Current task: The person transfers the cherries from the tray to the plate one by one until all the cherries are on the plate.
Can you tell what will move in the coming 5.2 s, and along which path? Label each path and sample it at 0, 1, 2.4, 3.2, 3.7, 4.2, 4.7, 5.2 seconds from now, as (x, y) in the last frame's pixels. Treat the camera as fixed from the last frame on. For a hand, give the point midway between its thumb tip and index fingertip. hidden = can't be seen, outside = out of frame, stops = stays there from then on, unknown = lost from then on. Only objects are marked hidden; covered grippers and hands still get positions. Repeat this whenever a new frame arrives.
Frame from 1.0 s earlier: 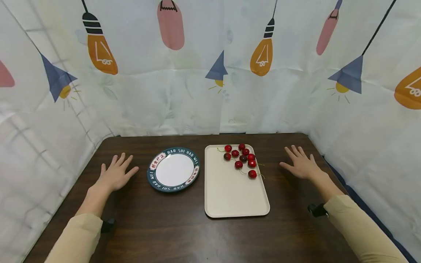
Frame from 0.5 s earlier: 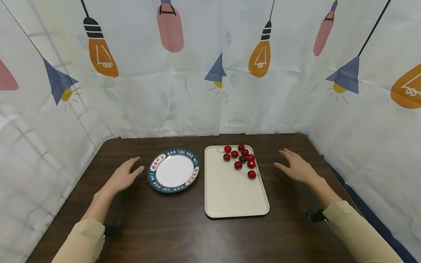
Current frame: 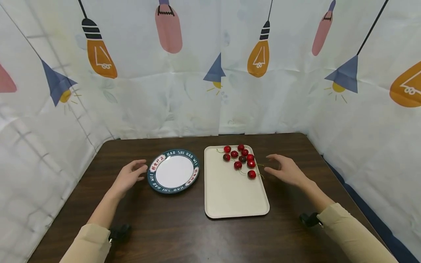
white plate with teal rim: (174, 171) (174, 172) (175, 180) stops
red cherry: (252, 175) (252, 175) (241, 168) (219, 167) (208, 166) (197, 168) (188, 168) (185, 170)
left hand: (138, 164) (143, 170) (145, 175) stops
right hand: (261, 164) (246, 175) (234, 171) (213, 169) (200, 170) (189, 170) (180, 170) (181, 168)

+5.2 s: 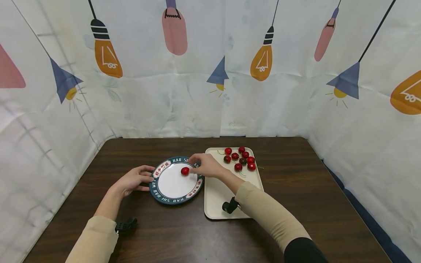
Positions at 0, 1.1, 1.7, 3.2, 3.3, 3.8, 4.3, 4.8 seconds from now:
red cherry: (251, 167) (251, 167) hidden (251, 167) (251, 167) (250, 168) (247, 164) (236, 162)
right hand: (182, 168) (205, 168) (223, 166) (246, 167) (245, 168) (244, 169) (241, 166) (230, 165)

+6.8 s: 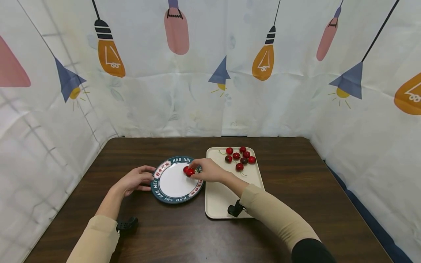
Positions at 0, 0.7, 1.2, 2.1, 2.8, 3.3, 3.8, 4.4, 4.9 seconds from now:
red cherry: (190, 172) (185, 172) (182, 175) stops
red cherry: (239, 167) (239, 167) (239, 167) (239, 167) (239, 167) (239, 167) (236, 169) (236, 167) (229, 164)
right hand: (182, 175) (177, 174) (187, 170) (218, 172) (234, 167) (234, 167) (231, 170) (230, 168) (222, 166)

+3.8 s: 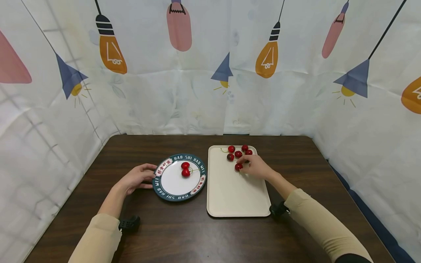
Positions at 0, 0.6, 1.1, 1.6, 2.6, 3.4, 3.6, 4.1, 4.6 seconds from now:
red cherry: (238, 167) (238, 166) (231, 163) (221, 162) (200, 166) (194, 167) (193, 167) (194, 172) (194, 172)
right hand: (233, 169) (232, 167) (224, 165) (215, 164) (193, 168) (186, 169) (185, 169) (189, 168) (202, 166)

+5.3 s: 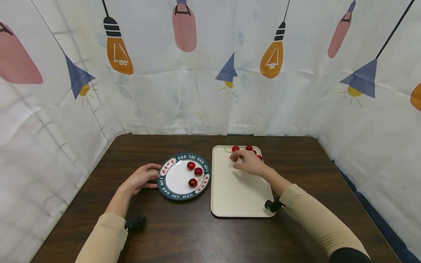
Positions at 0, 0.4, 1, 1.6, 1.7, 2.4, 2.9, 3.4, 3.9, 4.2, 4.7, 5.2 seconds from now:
red cherry: (260, 158) (260, 158) (260, 158) (258, 158) (258, 158) (258, 159) (258, 157) (257, 155) (243, 154) (234, 155) (219, 160) (209, 167)
right hand: (226, 164) (236, 161) (250, 158) (253, 158) (252, 158) (251, 160) (252, 158) (250, 156) (237, 155) (227, 157) (211, 162) (200, 169)

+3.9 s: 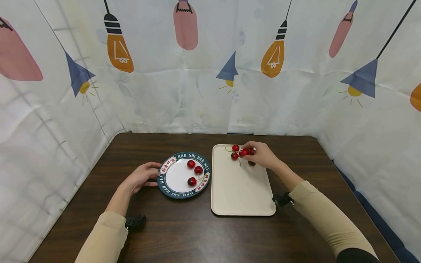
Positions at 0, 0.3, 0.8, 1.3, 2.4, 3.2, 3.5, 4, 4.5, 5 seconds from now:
red cherry: (243, 153) (235, 154) (219, 159) (209, 166) (199, 178) stops
right hand: (237, 154) (227, 156) (211, 161) (200, 168) (195, 173) (219, 167) (227, 166) (239, 164) (245, 161) (245, 163)

